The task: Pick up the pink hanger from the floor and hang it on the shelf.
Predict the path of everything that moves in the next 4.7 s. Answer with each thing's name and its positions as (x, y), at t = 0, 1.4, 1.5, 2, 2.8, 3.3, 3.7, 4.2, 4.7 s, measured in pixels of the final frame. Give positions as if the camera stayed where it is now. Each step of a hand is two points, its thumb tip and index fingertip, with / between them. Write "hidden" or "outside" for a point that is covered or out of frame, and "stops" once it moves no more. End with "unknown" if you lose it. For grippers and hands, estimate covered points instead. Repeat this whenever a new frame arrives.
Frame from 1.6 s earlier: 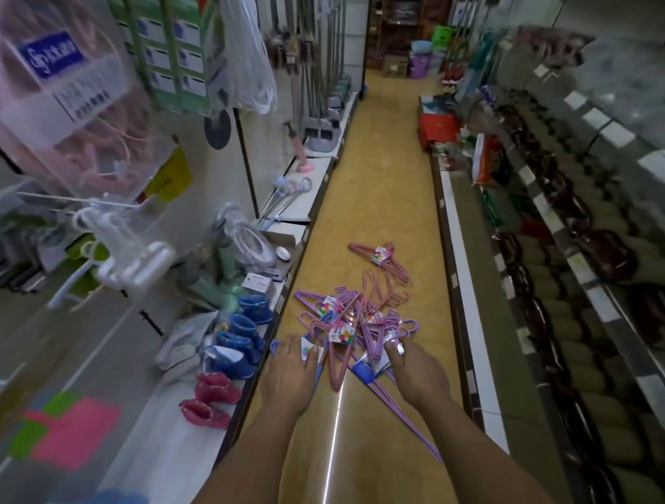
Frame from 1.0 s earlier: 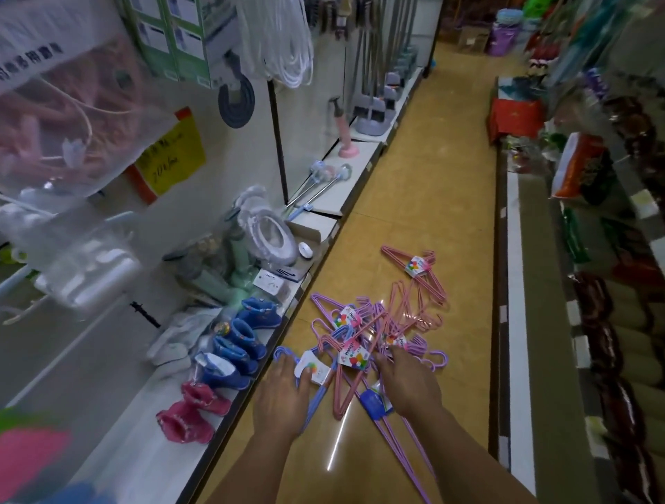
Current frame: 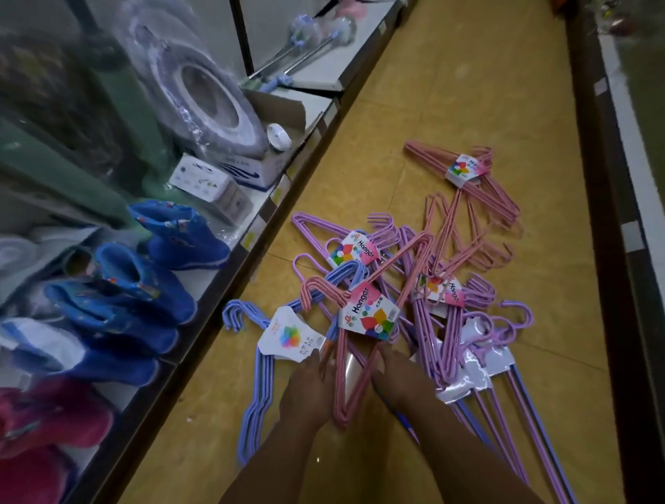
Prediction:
bundle of pink hangers: (369, 313) (355, 319) (363, 323) (418, 278) hidden hidden hidden hidden hidden
left hand: (333, 355)/(324, 344) (307, 334)/(305, 328) (303, 341)/(300, 335) (274, 212)/(270, 180) unknown
right hand: (371, 362)/(378, 337) (401, 293)/(408, 253) (407, 303)/(410, 254) (571, 162)/(520, 158) unknown

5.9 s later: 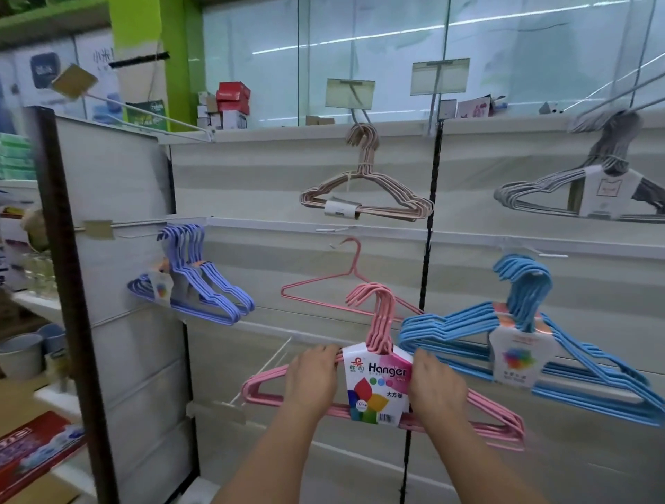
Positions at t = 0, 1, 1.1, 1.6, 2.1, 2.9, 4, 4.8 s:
bundle of pink hangers: (377, 386) (357, 295) (355, 293) (349, 302) (333, 303) (340, 302) (343, 299) (337, 301)
left hand: (333, 349)/(342, 343) (328, 266)/(333, 257) (329, 265)/(332, 255) (327, 298)/(328, 279) (313, 288)/(313, 274) (330, 281)/(324, 277) (338, 305)/(325, 282) (353, 362)/(344, 349)
right hand: (421, 367)/(416, 359) (392, 288)/(391, 284) (389, 287)/(388, 283) (383, 300)/(383, 295) (366, 298)/(365, 294) (350, 286)/(360, 282) (375, 314)/(387, 294) (396, 376)/(412, 359)

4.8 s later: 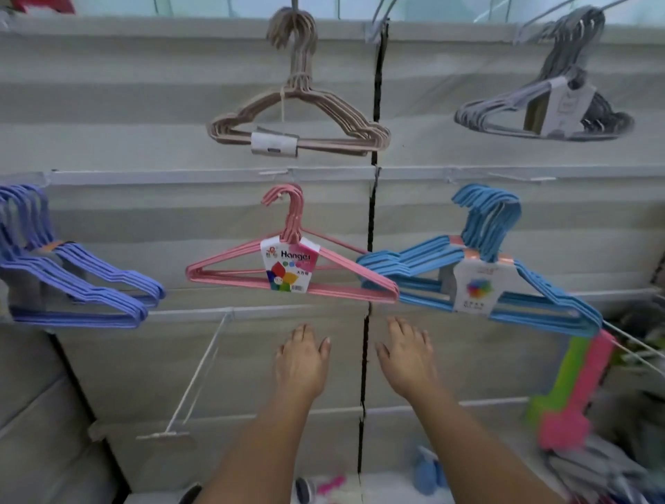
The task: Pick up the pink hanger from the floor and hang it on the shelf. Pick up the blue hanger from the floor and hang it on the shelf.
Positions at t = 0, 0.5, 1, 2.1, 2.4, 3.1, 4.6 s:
left hand: (324, 334)/(307, 320) (409, 418)/(397, 400) outside outside outside outside outside
right hand: (378, 337)/(388, 313) (494, 470)/(507, 450) outside outside outside outside outside

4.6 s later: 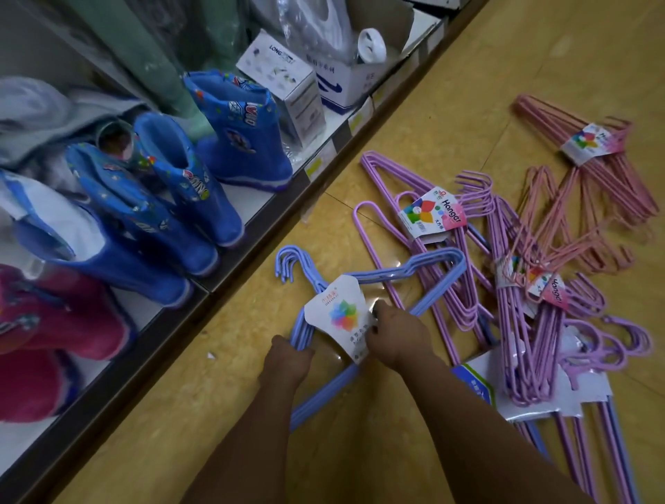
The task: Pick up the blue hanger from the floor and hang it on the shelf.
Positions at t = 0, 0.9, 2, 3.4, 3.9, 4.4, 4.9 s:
bundle of periwinkle blue hangers: (342, 317) (389, 342) hidden hidden hidden hidden hidden
left hand: (312, 347)/(287, 347) (318, 318)/(304, 314) unknown
right hand: (368, 325)/(376, 313) (443, 314)/(436, 304) unknown

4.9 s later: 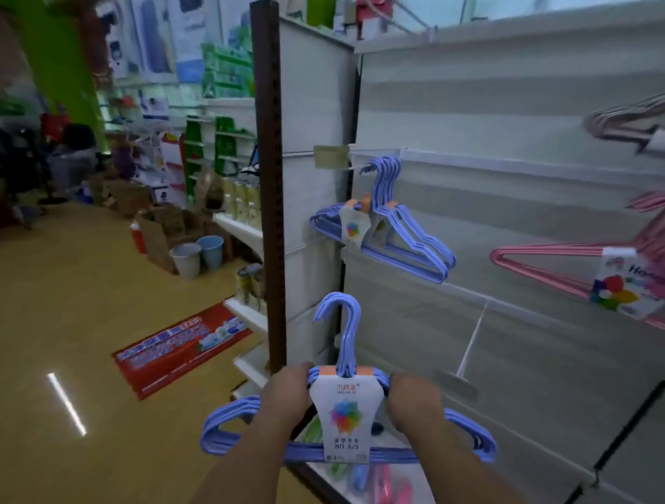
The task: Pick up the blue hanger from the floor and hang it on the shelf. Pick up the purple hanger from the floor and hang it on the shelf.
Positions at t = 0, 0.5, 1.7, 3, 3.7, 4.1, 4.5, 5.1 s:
bundle of periwinkle blue hangers: (347, 416) (372, 327) (386, 252) (377, 254) (375, 252) (377, 249) (371, 245) (371, 245)
left hand: (307, 383)/(316, 369) (338, 292)/(343, 286) (347, 205)/(356, 195) (341, 224)/(347, 200) (349, 210)/(350, 198) (346, 218)/(351, 201) (343, 260)/(352, 246) (455, 420)/(460, 419)
right hand: (398, 388)/(395, 387) (414, 302)/(414, 303) (399, 236)/(400, 231) (365, 216)/(388, 206) (369, 218)/(388, 211) (369, 229)/(390, 221) (370, 280)/(389, 282) outside

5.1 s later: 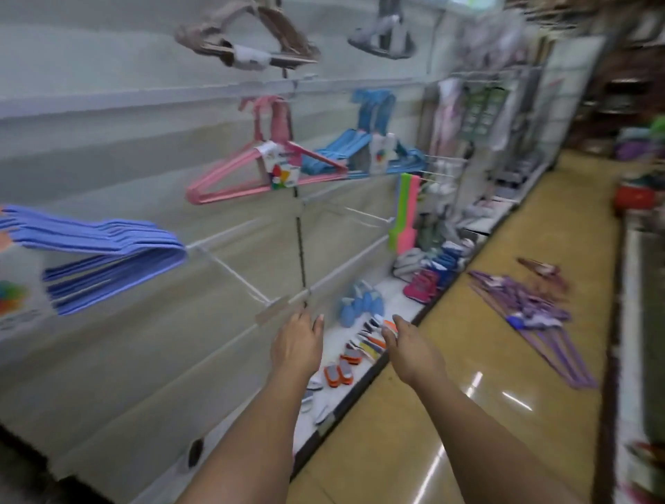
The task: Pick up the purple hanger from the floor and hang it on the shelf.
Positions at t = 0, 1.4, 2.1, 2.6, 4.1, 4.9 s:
left hand: (318, 316)/(309, 316) (572, 289)/(553, 287) (561, 236)/(549, 239) (551, 220)/(541, 223) (524, 250)/(518, 253) (504, 296)/(505, 294)
right hand: (385, 326)/(392, 316) (622, 317)/(631, 320) (604, 246)/(612, 252) (589, 226)/(596, 231) (539, 253)/(542, 257) (510, 296)/(513, 299)

